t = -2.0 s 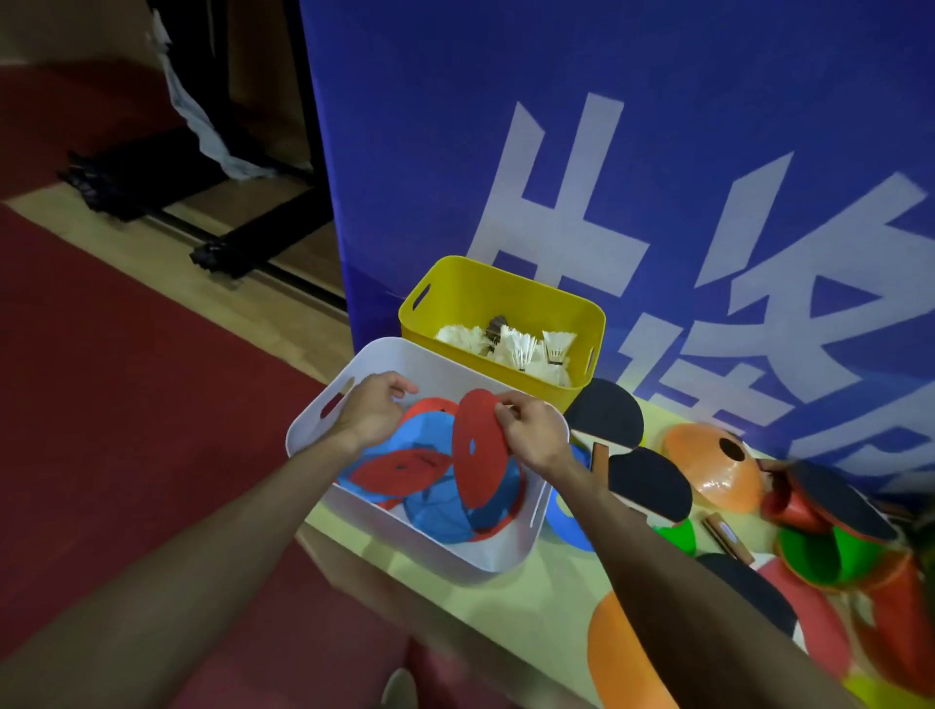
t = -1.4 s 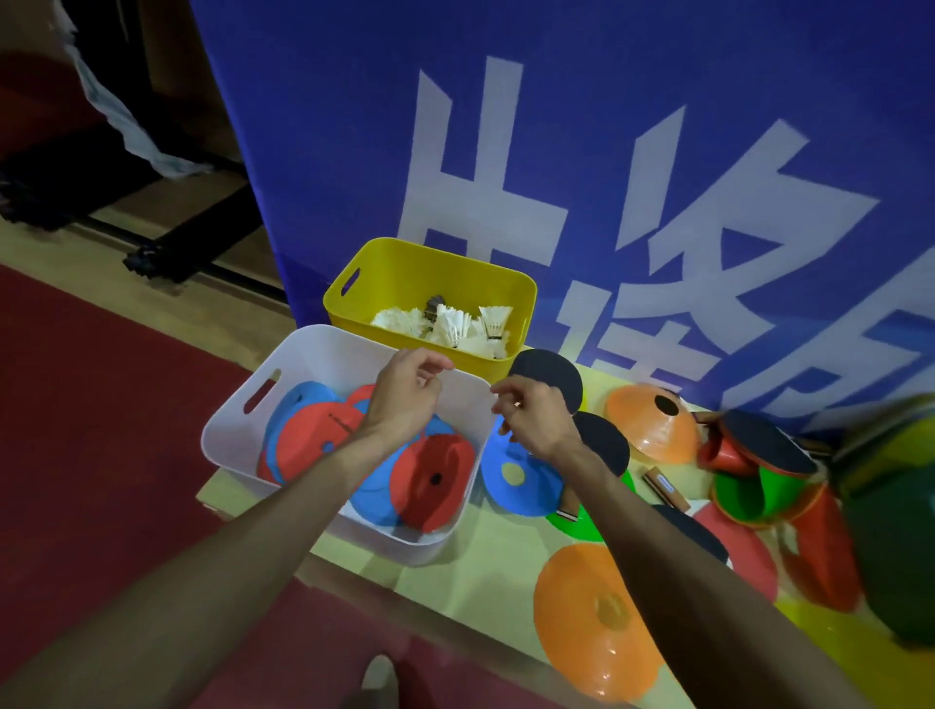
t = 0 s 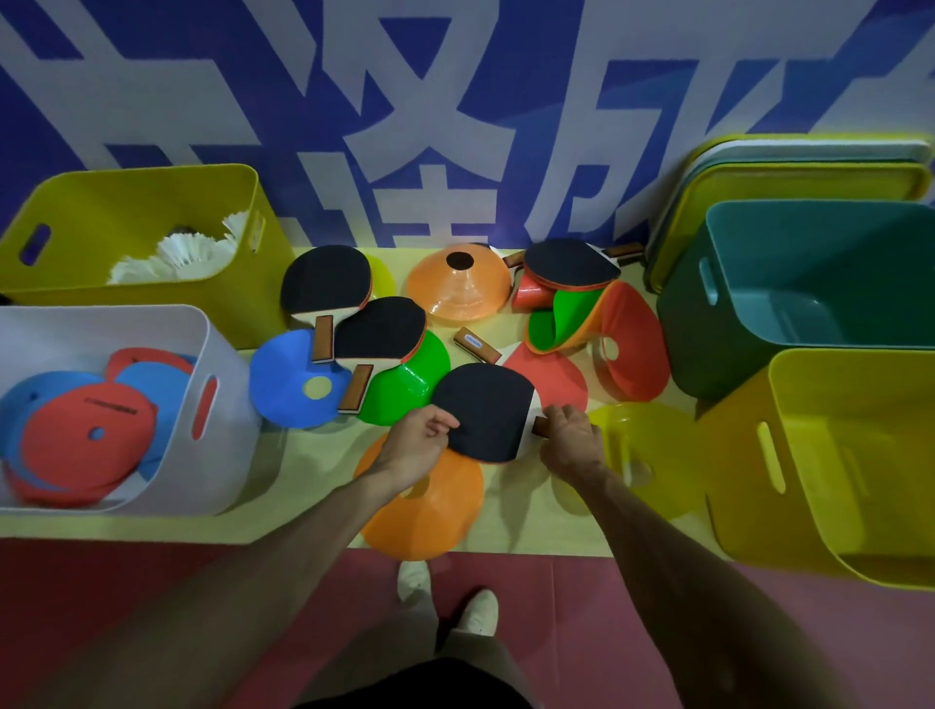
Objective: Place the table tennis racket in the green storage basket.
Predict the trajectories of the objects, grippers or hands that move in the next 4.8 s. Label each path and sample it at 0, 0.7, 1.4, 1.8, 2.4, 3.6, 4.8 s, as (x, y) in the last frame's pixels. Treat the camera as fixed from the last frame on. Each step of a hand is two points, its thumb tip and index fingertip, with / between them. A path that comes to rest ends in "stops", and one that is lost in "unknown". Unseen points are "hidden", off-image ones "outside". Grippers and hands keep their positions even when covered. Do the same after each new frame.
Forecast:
black table tennis racket: (489, 412) (477, 381) (478, 314) (526, 250) (749, 185) (740, 326) (718, 326)
black table tennis racket: (377, 333) (374, 334) (377, 321) (420, 294) (562, 188) (729, 175) (808, 292)
left hand: (439, 434)/(458, 424) (362, 370)/(358, 380) (377, 367)/(373, 374) (432, 348)/(431, 352) (609, 272)/(616, 263) (706, 264)/(707, 241) (791, 261)/(802, 254)
right hand: (553, 445)/(546, 413) (525, 400)/(538, 371) (535, 346)/(547, 317) (590, 283)/(590, 261) (816, 236)/(809, 216) (797, 310)/(785, 298) (873, 286)/(883, 292)

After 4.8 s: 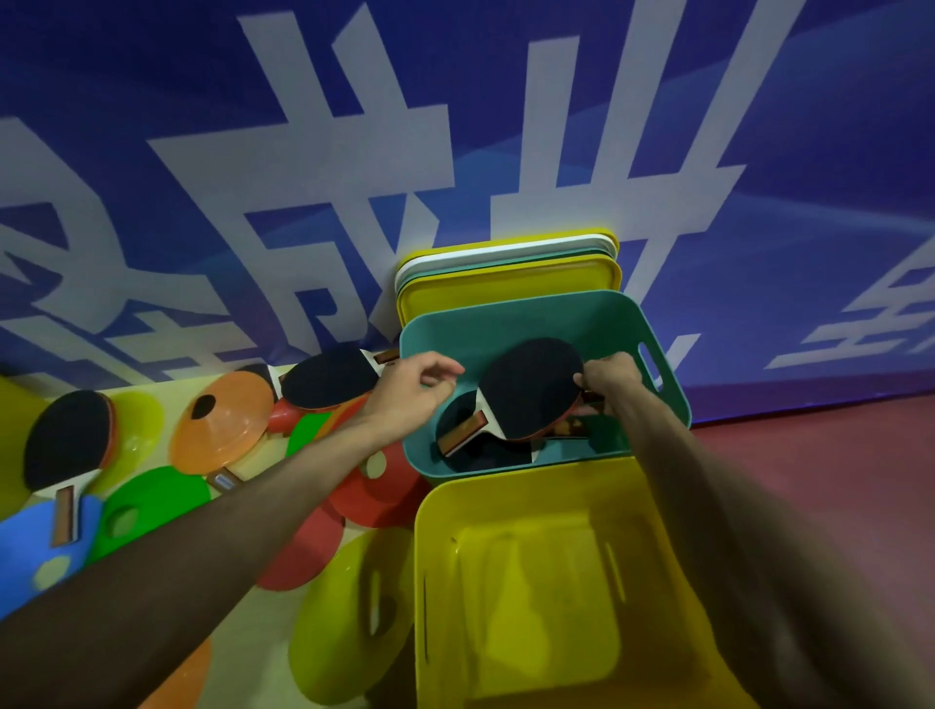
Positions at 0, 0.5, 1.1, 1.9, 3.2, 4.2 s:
black table tennis racket: (526, 390) (518, 420) (481, 433) stops
black table tennis racket: (69, 443) (69, 443) (69, 443) (69, 443) (75, 428) (168, 361)
left hand: (450, 382)/(465, 372) (433, 373)/(441, 354) (294, 380)/(302, 368) (9, 524)/(19, 512) (81, 502)/(85, 501) (173, 448)/(165, 439)
right hand: (582, 377)/(587, 383) (564, 394)/(572, 403) (407, 324)/(401, 316) (69, 428)/(72, 421) (196, 431)/(205, 421) (321, 401)/(343, 393)

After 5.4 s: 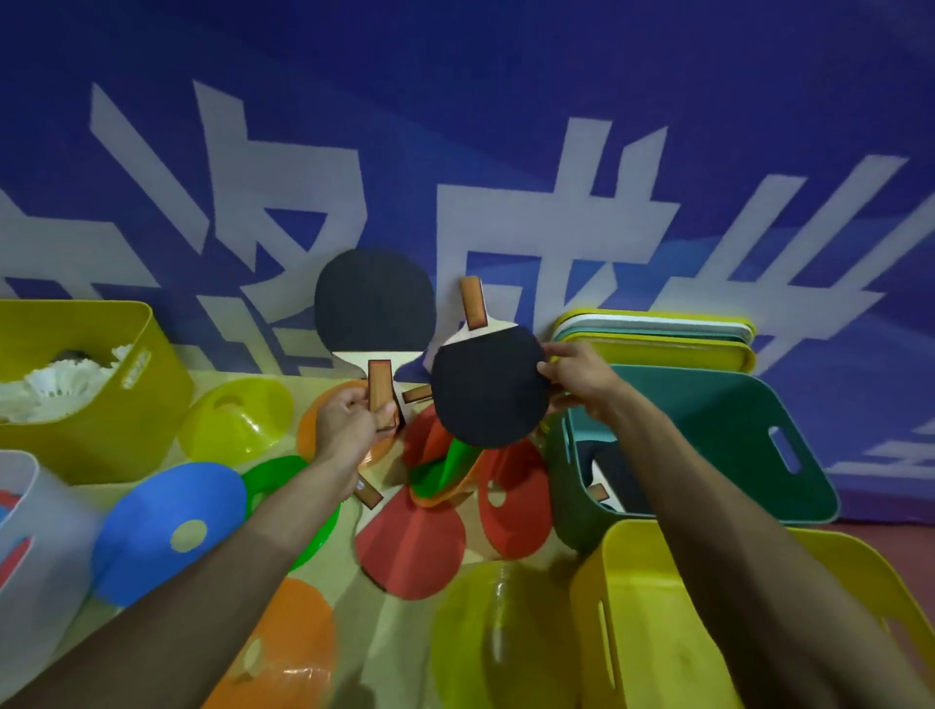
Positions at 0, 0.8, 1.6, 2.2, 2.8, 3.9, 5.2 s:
black table tennis racket: (375, 310) (529, 330) (575, 342) (643, 372) (665, 434) (645, 460) (645, 460)
black table tennis racket: (489, 382) (723, 457) (670, 474) (736, 492) (736, 492) (736, 492) hidden
left hand: (392, 407)/(382, 393) (522, 436)/(511, 413) (549, 441)/(548, 417) (591, 454)/(594, 427) (599, 449)/(614, 440) (556, 434)/(579, 429) (334, 509)/(356, 482)
right hand: (542, 365)/(526, 357) (743, 408)/(710, 396) (673, 437)/(662, 433) (710, 380)/(698, 368) (726, 442)/(724, 446) (672, 424)/(660, 419) (386, 458)/(383, 448)

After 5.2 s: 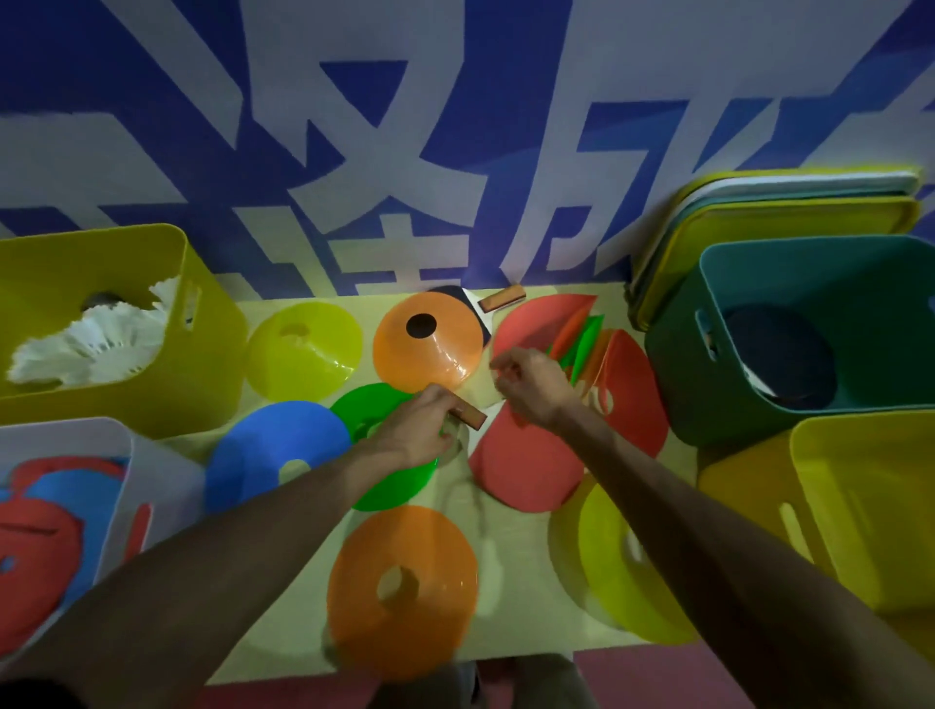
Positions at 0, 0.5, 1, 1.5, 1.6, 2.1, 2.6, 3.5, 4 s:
red table tennis racket: (526, 458) (524, 459) (507, 442) (436, 360) (430, 334) (414, 288) (414, 291) (435, 292) (447, 234)
black table tennis racket: (462, 308) (462, 308) (462, 308) (462, 308) (481, 302) (482, 311) (483, 320) (489, 323) (510, 258)
left hand: (449, 436)/(463, 405) (457, 413)/(477, 394) (451, 424)/(450, 415) (373, 390)/(361, 388) (381, 380)/(367, 382) (381, 353)/(381, 342) (390, 361)/(389, 352) (409, 368)/(409, 355) (421, 329)/(414, 315)
right hand: (504, 378)/(493, 367) (534, 392)/(520, 379) (529, 322)/(513, 314) (534, 288)/(523, 281) (526, 283)/(518, 278) (484, 318)/(475, 300) (494, 316)/(496, 306) (500, 317)/(508, 313) (568, 251)/(563, 218)

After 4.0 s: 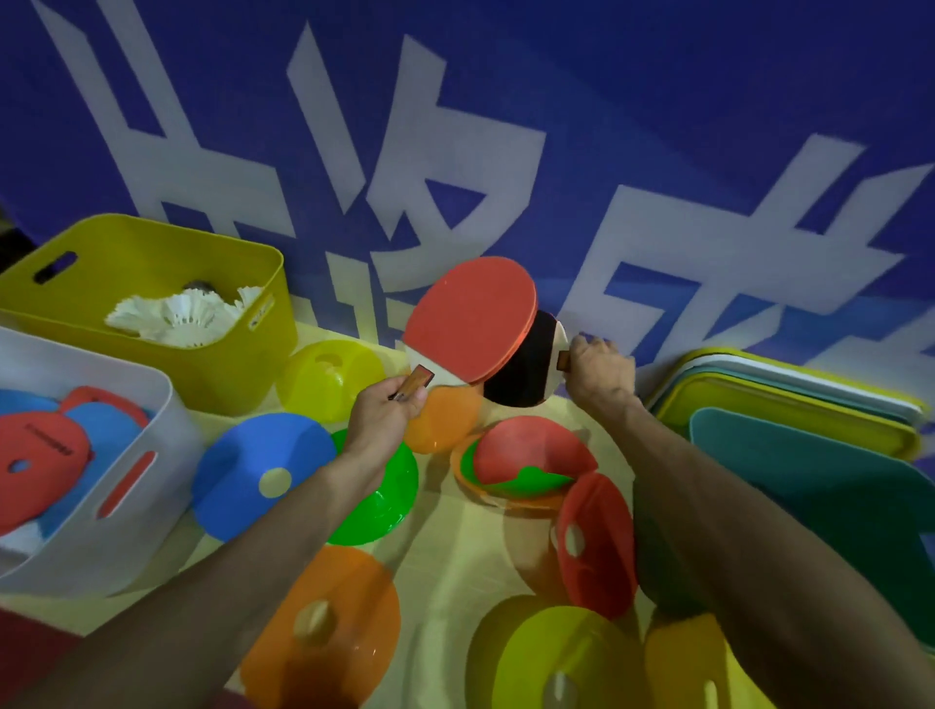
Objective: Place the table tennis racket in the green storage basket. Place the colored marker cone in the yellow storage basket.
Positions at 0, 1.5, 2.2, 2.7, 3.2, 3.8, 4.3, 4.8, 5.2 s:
red table tennis racket: (469, 322) (764, 418) (800, 465) (808, 522) (775, 543) (794, 544) stops
black table tennis racket: (524, 360) (735, 524) (710, 506) stops
yellow marker cone: (564, 667) (564, 667) (564, 667) (564, 667) (564, 667) (564, 667) (564, 667) (564, 667) (573, 708)
left hand: (424, 388)/(424, 375) (701, 465)/(705, 449) (745, 496)/(727, 468) (756, 511)/(773, 494) (754, 483)/(783, 479) (643, 446)/(668, 436) (505, 477)/(525, 474) (504, 597)/(513, 590) (526, 651)/(509, 620)
right hand: (573, 370)/(578, 342) (817, 564)/(820, 551) (892, 477)/(876, 471) (893, 524)/(883, 528) (857, 566)/(849, 569) (776, 433)/(754, 421) (566, 487)/(591, 468) (583, 522)/(588, 522) (631, 515)/(626, 514)

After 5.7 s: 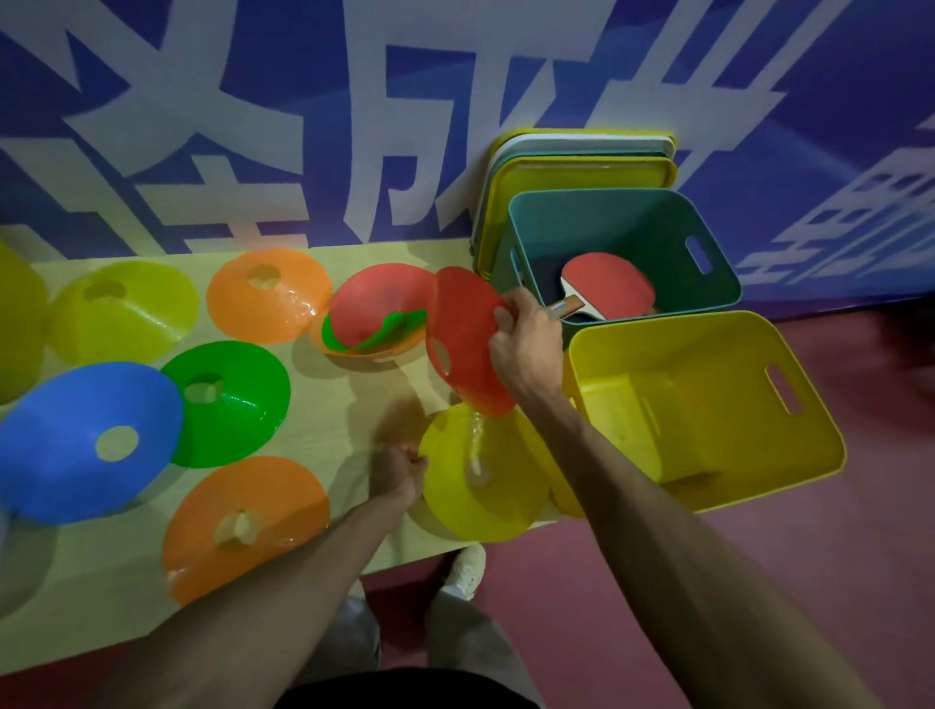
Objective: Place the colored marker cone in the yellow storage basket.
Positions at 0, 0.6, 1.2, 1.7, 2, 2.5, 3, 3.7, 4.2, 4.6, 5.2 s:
red marker cone: (469, 341) (492, 272) (694, 303) (680, 392) (627, 423) (627, 423) (627, 423) (627, 423) (627, 423) hidden hidden
yellow marker cone: (481, 469) (404, 327) (609, 393) (595, 413) (595, 413) (595, 413) (595, 413) hidden hidden hidden hidden
orange marker cone: (244, 529) (244, 529) (244, 529) (244, 529) (244, 529) (244, 529) (244, 529) (264, 531) (179, 543) (90, 569) (72, 514)
blue marker cone: (91, 440) (91, 440) (91, 440) (91, 440) (91, 440) (91, 440) (91, 440) (91, 440) (91, 440) (91, 440) (72, 375)
left hand: (425, 457)/(419, 455) (361, 357)/(352, 361) (618, 355)/(612, 356) (657, 393)/(650, 381) (641, 377)/(652, 373) (490, 382)/(509, 374) (228, 502)/(229, 482) (275, 554)/(269, 530) (157, 562)/(140, 561) (61, 600)/(35, 602) (40, 545)/(13, 545)
right hand: (504, 308)/(498, 305) (587, 215)/(564, 209) (828, 240)/(790, 230) (721, 357)/(701, 356) (690, 376)/(668, 378) (534, 351)/(516, 355) (316, 434)/(305, 426) (283, 454)/(278, 449) (209, 439)/(202, 437) (158, 437)/(166, 433) (151, 368)/(137, 352)

